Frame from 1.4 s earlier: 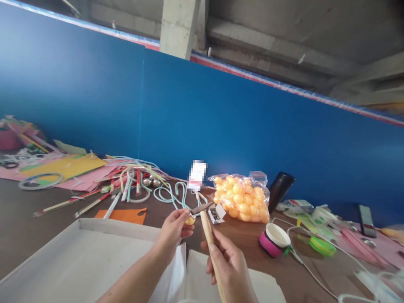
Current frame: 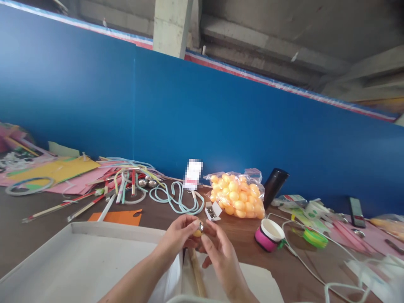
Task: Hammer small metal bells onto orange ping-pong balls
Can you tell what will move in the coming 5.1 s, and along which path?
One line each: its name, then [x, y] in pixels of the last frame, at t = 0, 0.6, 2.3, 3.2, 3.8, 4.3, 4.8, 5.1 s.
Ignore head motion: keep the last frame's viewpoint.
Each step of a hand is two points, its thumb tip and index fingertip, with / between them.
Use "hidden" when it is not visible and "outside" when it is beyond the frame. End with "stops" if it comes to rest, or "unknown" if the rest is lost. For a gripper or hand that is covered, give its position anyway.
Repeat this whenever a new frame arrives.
orange ball with metal bell: [198, 229] [203, 230] [226, 219] [222, 219] [210, 224] [214, 223] [225, 219] [222, 221]
right hand: [207, 234]/[208, 220] [205, 230]/[201, 224] [229, 220]/[226, 219] [224, 220]/[221, 220] [213, 224]/[213, 213] [217, 221]/[217, 215] [228, 219]/[228, 214] [226, 220]/[225, 214]

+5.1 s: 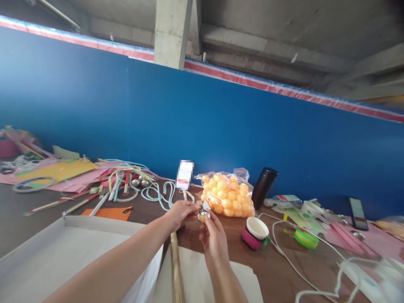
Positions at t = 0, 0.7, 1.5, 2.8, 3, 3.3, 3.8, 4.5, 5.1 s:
orange ball with metal bell: [204, 216] [191, 220] [189, 220] stops
left hand: [201, 205]/[201, 207] [184, 221]/[183, 223] [184, 219]/[183, 223] [183, 220]/[182, 222] [183, 220]/[182, 223] stops
right hand: [206, 215]/[208, 210] [196, 218]/[196, 214] [190, 223]/[193, 212] [188, 224]/[192, 213] [188, 224]/[192, 213] [188, 225]/[193, 213] [187, 225]/[192, 214] stops

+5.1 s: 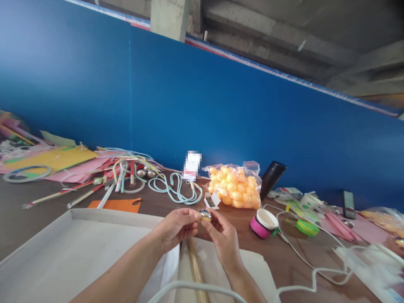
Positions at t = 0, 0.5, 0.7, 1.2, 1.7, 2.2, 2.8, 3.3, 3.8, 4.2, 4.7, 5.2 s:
left hand: [200, 215]/[197, 218] [200, 215]/[198, 218] [200, 215]/[198, 218] [200, 215]/[198, 218] [201, 214]/[198, 217] [201, 215]/[199, 218] [201, 215]/[197, 220] [201, 215]/[197, 220] [199, 214]/[193, 220] [196, 208]/[195, 213] [198, 211]/[203, 210] [200, 215]/[203, 214]

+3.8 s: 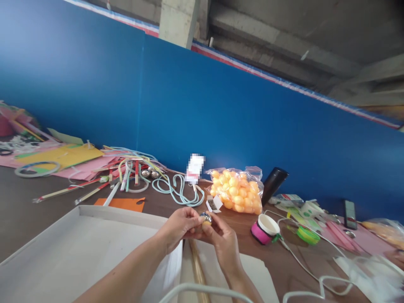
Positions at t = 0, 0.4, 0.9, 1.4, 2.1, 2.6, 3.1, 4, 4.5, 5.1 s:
wooden-handled hammer: [198, 268] [198, 268] [198, 268] [198, 268] [198, 268] [198, 268] [198, 268] [198, 268] [198, 268] [196, 256]
orange ball with metal bell: [206, 220] [207, 218] [207, 219] [208, 221] [208, 221] [208, 220] [208, 222] [208, 222] [207, 223] [192, 208]
left hand: [204, 216]/[197, 222] [201, 210]/[199, 216] [203, 213]/[207, 212] [205, 217]/[207, 217] [205, 214]/[207, 215] [205, 215]/[207, 215] [205, 216]/[207, 215] [206, 217]/[207, 216] [204, 216]/[205, 218] [192, 202]/[192, 200]
right hand: [206, 224]/[206, 212] [211, 222]/[209, 210] [209, 222]/[208, 210] [209, 222]/[207, 211] [210, 223]/[209, 210] [210, 223]/[210, 207] [211, 223]/[208, 210] [213, 220]/[210, 208] [208, 223]/[207, 212] [195, 242]/[195, 226]

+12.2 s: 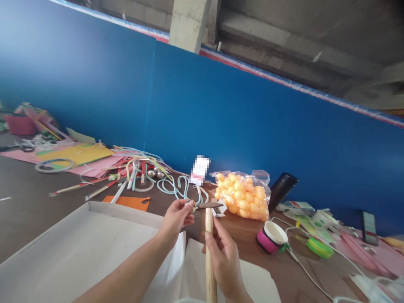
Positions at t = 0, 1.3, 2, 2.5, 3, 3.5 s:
wooden-handled hammer: [210, 250] [208, 250] [207, 251] [203, 259] [201, 271] [201, 271]
orange ball with metal bell: [193, 208] [193, 207] [193, 207] [192, 205] [199, 215] [204, 227]
left hand: [194, 200]/[190, 202] [193, 200]/[191, 202] [193, 200]/[191, 202] [190, 199]/[188, 203] [196, 203]/[202, 213] [205, 213]/[208, 222]
right hand: [207, 231]/[209, 214] [207, 234]/[210, 215] [207, 233]/[209, 215] [200, 240]/[199, 227] [210, 228]/[208, 217] [215, 224]/[207, 217]

